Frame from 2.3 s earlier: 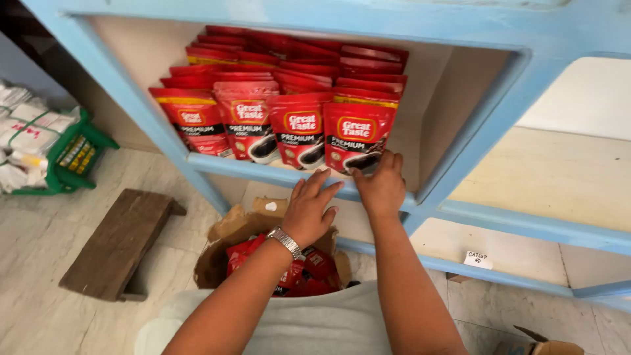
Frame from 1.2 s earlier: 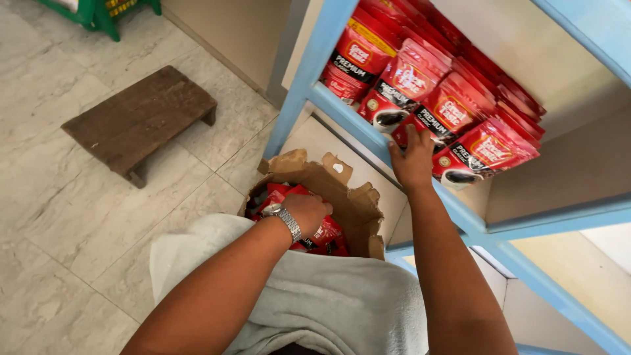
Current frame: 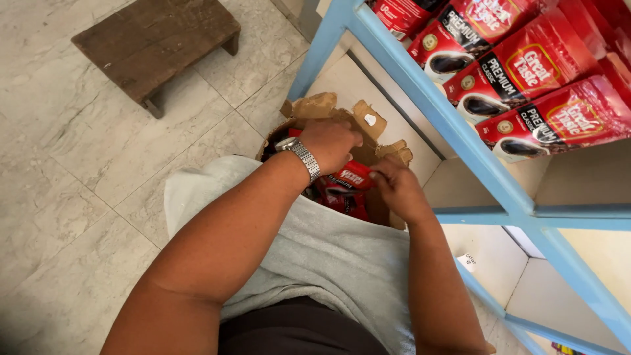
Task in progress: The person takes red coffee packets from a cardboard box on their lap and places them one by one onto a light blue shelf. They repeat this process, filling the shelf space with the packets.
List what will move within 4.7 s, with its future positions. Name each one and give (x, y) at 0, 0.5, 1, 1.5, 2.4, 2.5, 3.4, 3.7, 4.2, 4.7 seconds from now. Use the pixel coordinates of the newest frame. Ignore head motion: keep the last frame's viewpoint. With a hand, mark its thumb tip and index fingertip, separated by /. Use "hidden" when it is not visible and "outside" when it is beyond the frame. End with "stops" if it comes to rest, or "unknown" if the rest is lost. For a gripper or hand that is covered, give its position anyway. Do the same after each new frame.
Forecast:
red Great Taste coffee packet: (350, 180) (376, 176) (381, 179) (386, 177) (393, 166) (390, 156) (428, 141) (491, 131) (522, 122) (528, 111)
left hand: (348, 159)/(356, 147) (372, 157)/(374, 153) (380, 164)/(381, 162) (381, 166)/(388, 160) (387, 142)/(390, 136) (384, 130)/(386, 124) (396, 138)/(393, 133) (453, 128)/(453, 119) (479, 125)/(490, 87) (467, 132)/(491, 80)
right hand: (370, 177)/(369, 174) (401, 167)/(401, 169) (390, 174)/(389, 167) (393, 173)/(390, 168) (396, 179)/(408, 158) (391, 183)/(394, 176) (431, 166)/(432, 160) (488, 161)/(490, 165) (500, 153)/(499, 161) (488, 141)/(508, 144)

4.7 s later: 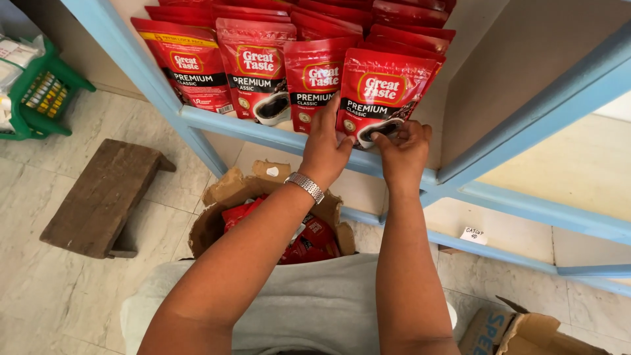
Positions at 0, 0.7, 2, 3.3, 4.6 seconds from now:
red Great Taste coffee packet: (380, 99) (394, 108) (381, 113) (392, 107) (392, 107)
left hand: (351, 139)/(335, 93) (357, 151)/(350, 108) (319, 136)/(321, 116) (265, 187)/(270, 182) (240, 196)/(243, 189)
right hand: (374, 135)/(393, 129) (384, 142)/(402, 130) (368, 139)/(405, 113) (385, 133)/(449, 104) (277, 215)/(274, 210)

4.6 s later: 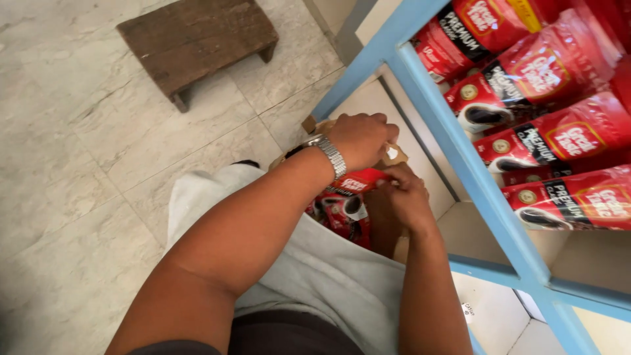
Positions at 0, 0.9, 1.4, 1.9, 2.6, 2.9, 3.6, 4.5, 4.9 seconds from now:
red Great Taste coffee packet: (357, 182) (423, 196) (422, 190) (426, 191) (424, 201) (427, 196) (423, 195) (426, 192) (436, 191)
left hand: (384, 148)/(388, 144) (421, 180)/(425, 178) (415, 179)/(422, 178) (419, 180)/(425, 179) (414, 185)/(421, 184) (413, 183)/(425, 180) (421, 179)/(430, 178) (421, 177)/(430, 173) (426, 164)/(436, 161)
right hand: (379, 185)/(378, 178) (432, 196)/(434, 190) (424, 192)/(427, 184) (427, 190)/(429, 187) (474, 348)/(487, 348) (517, 323)/(535, 317) (435, 197)/(436, 189) (441, 197)/(443, 194) (431, 208)/(441, 190)

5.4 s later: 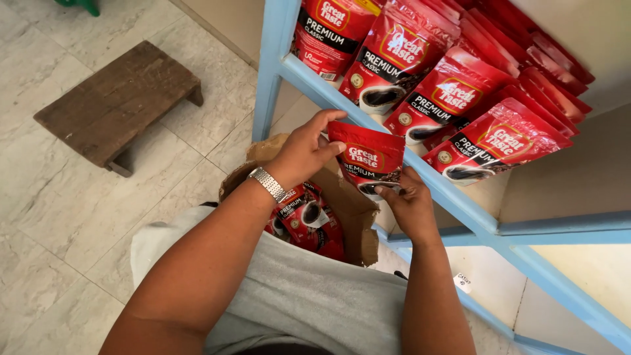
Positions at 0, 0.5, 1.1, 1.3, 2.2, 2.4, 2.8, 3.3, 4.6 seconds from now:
red Great Taste coffee packet: (365, 161) (357, 167) (382, 164) (402, 160) (435, 149) (436, 138) (438, 127) (459, 130) (466, 128)
left hand: (343, 148)/(345, 117) (337, 139)/(333, 130) (321, 142)/(317, 132) (327, 154)/(328, 137) (361, 139)/(361, 135) (355, 130)/(351, 127) (353, 126)/(350, 123) (360, 147)/(374, 129) (350, 173)/(371, 147)
right hand: (376, 191)/(376, 177) (354, 202)/(361, 174) (358, 207)/(362, 185) (375, 198)/(383, 179) (416, 174)/(433, 167) (408, 173)/(429, 166) (383, 176)/(412, 159) (370, 175)/(398, 159) (363, 181)/(384, 161)

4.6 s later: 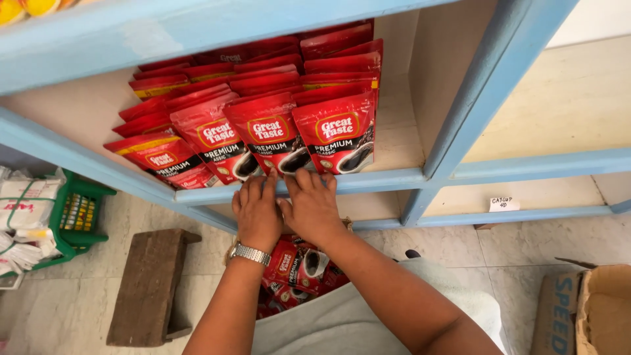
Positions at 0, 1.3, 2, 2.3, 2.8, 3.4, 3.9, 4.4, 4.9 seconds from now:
red Great Taste coffee packet: hidden (302, 253) (296, 196) (283, 207) (312, 220) (311, 226) (315, 226) stops
left hand: (278, 202)/(274, 172) (253, 260)/(258, 243) (251, 239)/(249, 220) (288, 233)/(290, 218) (301, 237)/(299, 220) (290, 231)/(287, 225) (293, 238)/(285, 241) (293, 245)/(283, 251) (291, 240)/(284, 243)
right hand: (280, 204)/(285, 176) (320, 264)/(308, 225) (321, 202)/(312, 196) (307, 213)/(298, 198) (317, 195)/(310, 193) (312, 213)/(307, 211) (318, 210)/(317, 212) (316, 217)/(314, 216) (318, 211)/(312, 213)

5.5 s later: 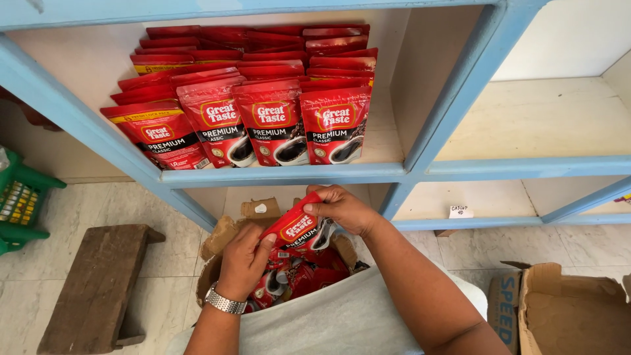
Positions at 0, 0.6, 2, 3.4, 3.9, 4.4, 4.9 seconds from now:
red Great Taste coffee packet: (301, 228) (301, 229) (263, 198) (348, 125) (345, 117) (348, 111) (359, 110)
left hand: (273, 236)/(265, 239) (273, 237)/(263, 246) (252, 224)/(257, 216) (337, 154)/(331, 161) (337, 146)/(334, 151) (323, 172)/(329, 161) (283, 222)/(288, 214)
right hand: (305, 209)/(299, 212) (307, 209)/(305, 214) (313, 206)/(314, 209) (335, 179)/(345, 163) (334, 172)/(350, 148) (341, 165)/(353, 142) (350, 155)/(369, 120)

